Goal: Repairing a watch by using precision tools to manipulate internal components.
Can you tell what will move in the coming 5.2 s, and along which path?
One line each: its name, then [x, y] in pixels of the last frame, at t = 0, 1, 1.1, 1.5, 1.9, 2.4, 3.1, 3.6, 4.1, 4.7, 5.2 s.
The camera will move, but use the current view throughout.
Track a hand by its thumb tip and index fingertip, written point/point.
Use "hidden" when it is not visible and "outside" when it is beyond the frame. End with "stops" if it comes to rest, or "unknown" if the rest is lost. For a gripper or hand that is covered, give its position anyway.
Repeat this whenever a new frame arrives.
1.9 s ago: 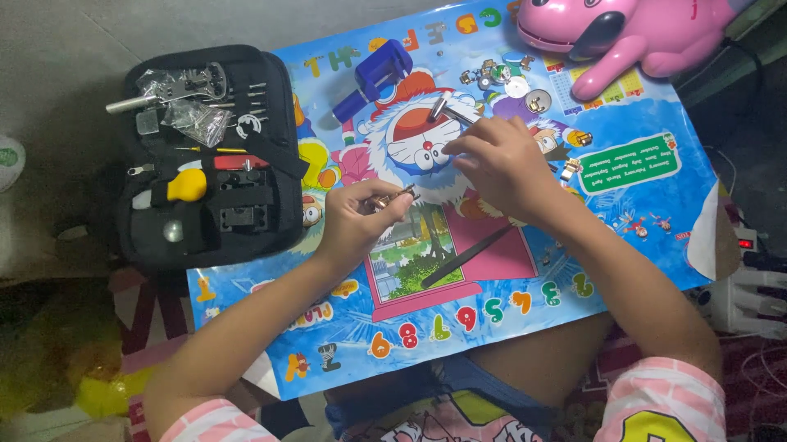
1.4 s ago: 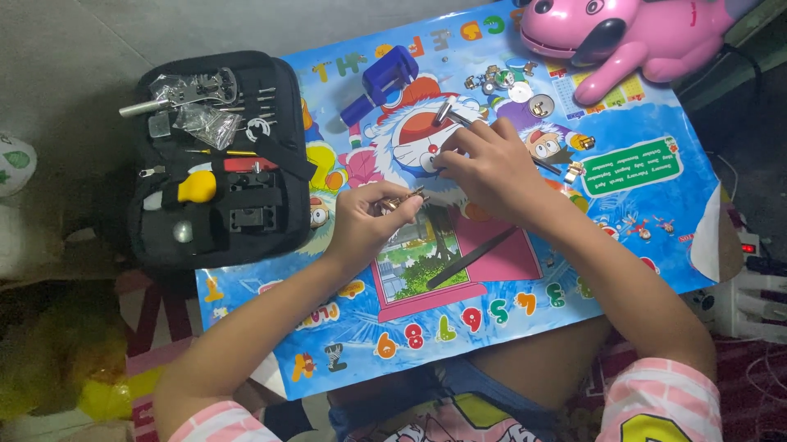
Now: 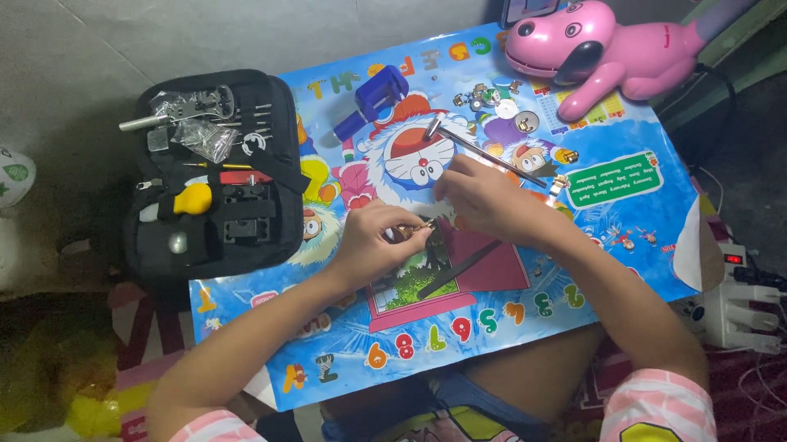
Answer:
metal wristwatch: [406, 231] [401, 232] [400, 233] [400, 235] [402, 236] [400, 233] [399, 237] [390, 225] stops
left hand: [428, 232]/[423, 234] [428, 230]/[418, 231] [427, 231]/[419, 232] [428, 232]/[421, 231] [427, 234]/[420, 236] [424, 230]/[418, 230] [426, 235]/[419, 236] [416, 220]/[412, 227] stops
right hand: [453, 199]/[437, 192] [436, 211]/[425, 220] [430, 215]/[419, 217] [429, 210]/[420, 215] [429, 216]/[422, 217] [429, 213]/[423, 215] [424, 216]/[419, 217] [421, 218]/[411, 215] [425, 222]/[414, 204] [421, 219]/[410, 208] [422, 218]/[412, 210]

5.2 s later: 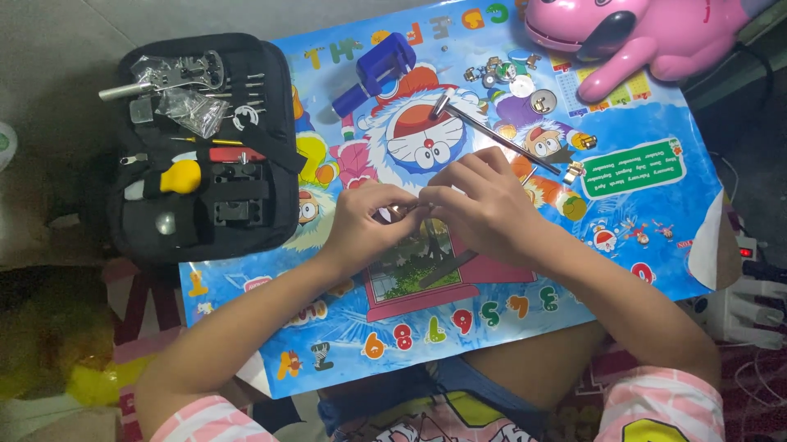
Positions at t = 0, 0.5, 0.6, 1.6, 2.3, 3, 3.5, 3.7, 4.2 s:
metal wristwatch: [397, 211] [404, 213] [406, 215] [412, 218] [404, 211] [406, 202] [390, 184] [384, 184] [371, 172]
small watchmaker's hammer: [494, 136] [494, 136] [494, 136] [494, 136] [494, 136] [494, 136] [500, 134] [506, 118] [473, 142]
left hand: [426, 209]/[425, 212] [430, 211]/[425, 210] [432, 212]/[424, 211] [425, 211]/[427, 203] [422, 210]/[422, 204] [417, 198]/[420, 194] [408, 182]/[408, 175] [406, 180]/[403, 172] [394, 168]/[389, 161]
right hand: [431, 203]/[421, 194] [436, 206]/[433, 195] [444, 206]/[437, 201] [444, 203]/[437, 202] [432, 192]/[437, 197] [448, 177]/[449, 179] [520, 131]/[516, 132] [533, 122]/[522, 129] [488, 151]/[483, 140]

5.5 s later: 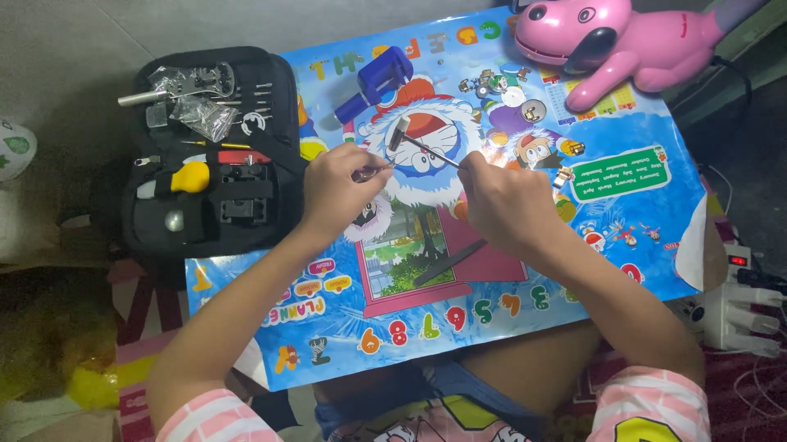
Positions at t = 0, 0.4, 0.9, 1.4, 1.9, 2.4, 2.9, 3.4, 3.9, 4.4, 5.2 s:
metal wristwatch: [368, 172] [366, 173] [368, 174] [367, 174] [368, 173] [369, 173] [370, 173] [374, 173] [382, 185] [391, 201] [402, 198]
small watchmaker's hammer: [450, 162] [446, 169] [441, 175] [437, 171] [441, 166] [442, 167] [444, 173] [477, 145] [495, 145] stops
left hand: [387, 173]/[381, 167] [390, 172]/[382, 166] [392, 172]/[381, 165] [391, 172]/[380, 168] [393, 171]/[382, 168] [393, 172]/[383, 168] [396, 172]/[382, 167] [399, 172]/[393, 165] [403, 191]/[404, 184] [410, 211]/[416, 205] [412, 199]/[415, 201]
right hand: [473, 176]/[472, 179] [468, 177]/[468, 182] [461, 181]/[456, 180] [459, 178]/[445, 166] [470, 175]/[444, 153] [466, 171]/[446, 156] [463, 182]/[450, 172] [491, 147]/[488, 145] [439, 186]/[426, 168] [427, 207]/[417, 194] [429, 202]/[423, 194]

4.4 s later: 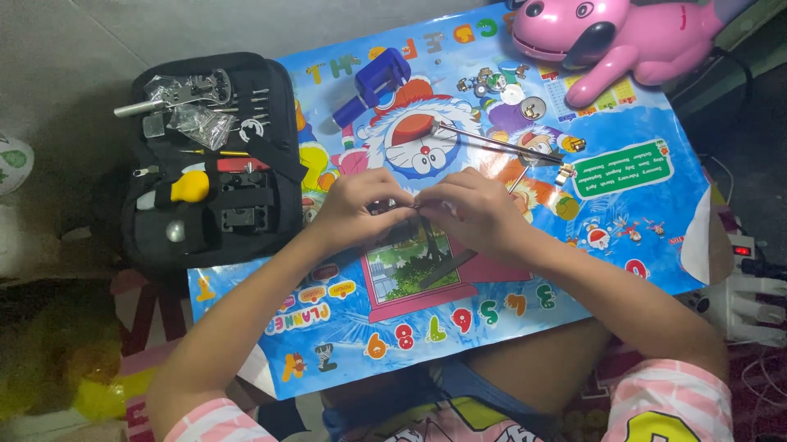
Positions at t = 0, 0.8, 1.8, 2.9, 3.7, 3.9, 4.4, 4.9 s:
metal wristwatch: [390, 204] [400, 200] [375, 185] [372, 195] [384, 186] stops
thin metal pin punch: [518, 180] [518, 180] hidden hidden [410, 194] stops
left hand: [409, 213]/[415, 206] [411, 201]/[413, 202] [393, 180]/[398, 179] [389, 179]/[399, 178] [394, 180]/[402, 181] stops
right hand: [426, 208]/[416, 196] [427, 204]/[421, 196] [502, 179]/[498, 179] [469, 200]/[473, 180] [423, 203]/[419, 184] [424, 201]/[420, 189] [422, 202]/[420, 195] [422, 201]/[425, 200]

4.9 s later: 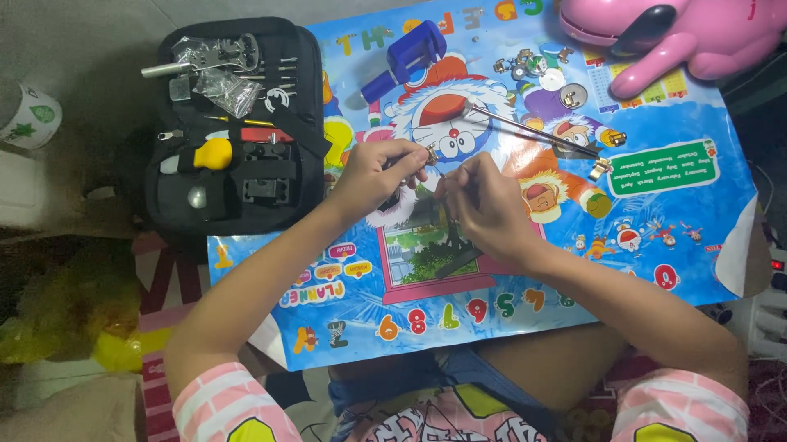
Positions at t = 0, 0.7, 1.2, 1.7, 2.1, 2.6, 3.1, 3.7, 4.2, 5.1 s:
metal wristwatch: [411, 167] [410, 167] [413, 168] [413, 168] [412, 165] [413, 166] [418, 172] [422, 177] [436, 193] [390, 159]
left hand: [422, 153]/[432, 163] [424, 154]/[433, 166] [427, 159]/[430, 170] [428, 158]/[430, 173] [425, 154]/[432, 167] [425, 155]/[429, 169] [436, 164]/[438, 177] [441, 172]/[443, 176] [452, 186]/[443, 190] [403, 128]/[411, 133]
right hand: [454, 182]/[458, 182] [456, 182]/[459, 184] [458, 182]/[464, 184] [457, 181]/[466, 182] [449, 179]/[466, 175] [448, 177]/[464, 171] [465, 179]/[460, 175] [446, 176]/[447, 163] [468, 170]/[461, 169] [482, 195]/[479, 189]

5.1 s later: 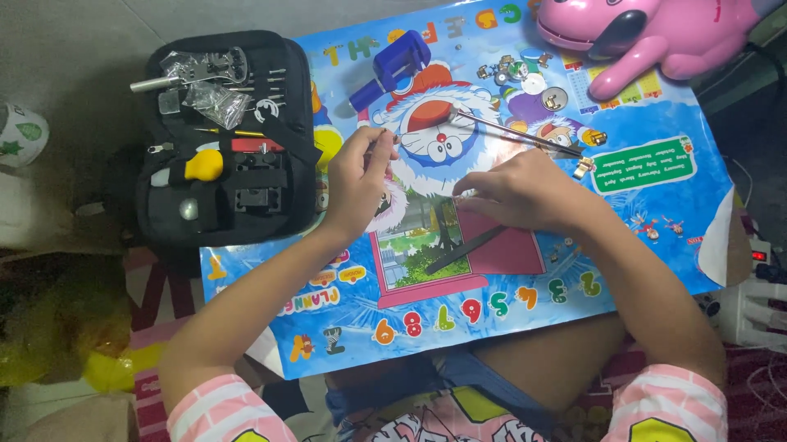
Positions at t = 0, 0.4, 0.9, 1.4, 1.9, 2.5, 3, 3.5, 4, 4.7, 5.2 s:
metal wristwatch: [379, 166] [382, 164] [400, 157] [403, 172] [411, 178] [410, 175] [412, 174] [413, 180] [412, 177] [405, 176] [408, 183]
left hand: [390, 135]/[398, 140] [392, 136]/[398, 138] [404, 158]/[414, 148] [416, 168]/[424, 171] [419, 171]/[426, 189] [418, 167]/[425, 183] [418, 166]/[426, 181] [422, 175]/[430, 184] [428, 176]/[432, 173] [424, 174]/[417, 164] [429, 188]/[425, 169]
right hand: [469, 197]/[466, 192] [504, 176]/[497, 169] [585, 115]/[602, 102] [461, 190]/[449, 162] [438, 185]/[445, 172] [438, 186]/[442, 175] [438, 183]/[440, 172] [447, 183]/[443, 175] [443, 185]/[444, 172] [447, 180]/[448, 165] [444, 187]/[445, 171]

